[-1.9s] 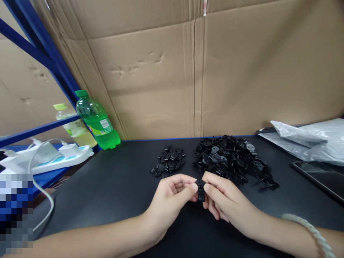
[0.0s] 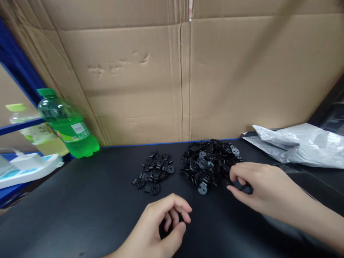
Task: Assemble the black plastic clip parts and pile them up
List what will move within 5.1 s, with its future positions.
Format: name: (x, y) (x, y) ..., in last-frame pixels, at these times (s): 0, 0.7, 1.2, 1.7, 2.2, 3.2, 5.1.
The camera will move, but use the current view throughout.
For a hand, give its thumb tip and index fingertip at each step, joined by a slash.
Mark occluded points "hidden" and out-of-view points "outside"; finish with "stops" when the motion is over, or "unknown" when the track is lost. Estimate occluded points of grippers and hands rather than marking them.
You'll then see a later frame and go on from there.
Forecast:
round black plastic clip half: hidden (198, 239) (197, 202) (192, 210) (201, 225) (201, 234) hidden
round black plastic clip half: (246, 188) (226, 199) (209, 208) (201, 228) (205, 231) (204, 240) hidden
left hand: (183, 227)/(191, 218) (198, 236)/(196, 230) (200, 234)/(198, 220) (195, 218)/(193, 214) (201, 231)/(205, 231) (200, 235)/(201, 236) outside/(214, 229)
right hand: (235, 186)/(240, 188) (206, 218)/(212, 227) (203, 209)/(206, 197) (200, 235)/(198, 224) (198, 226)/(211, 226) (197, 230)/(212, 235) (232, 192)/(220, 191)

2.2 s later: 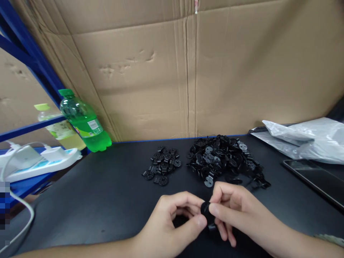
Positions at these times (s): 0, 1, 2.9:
round black plastic clip half: (206, 211) (206, 220) hidden
round black plastic clip half: (210, 216) (209, 224) hidden
left hand: (206, 217)/(210, 217) (205, 220)/(206, 221) (205, 247)/(218, 216)
right hand: (203, 212)/(216, 213) (202, 214)/(217, 221) (237, 183)/(225, 182)

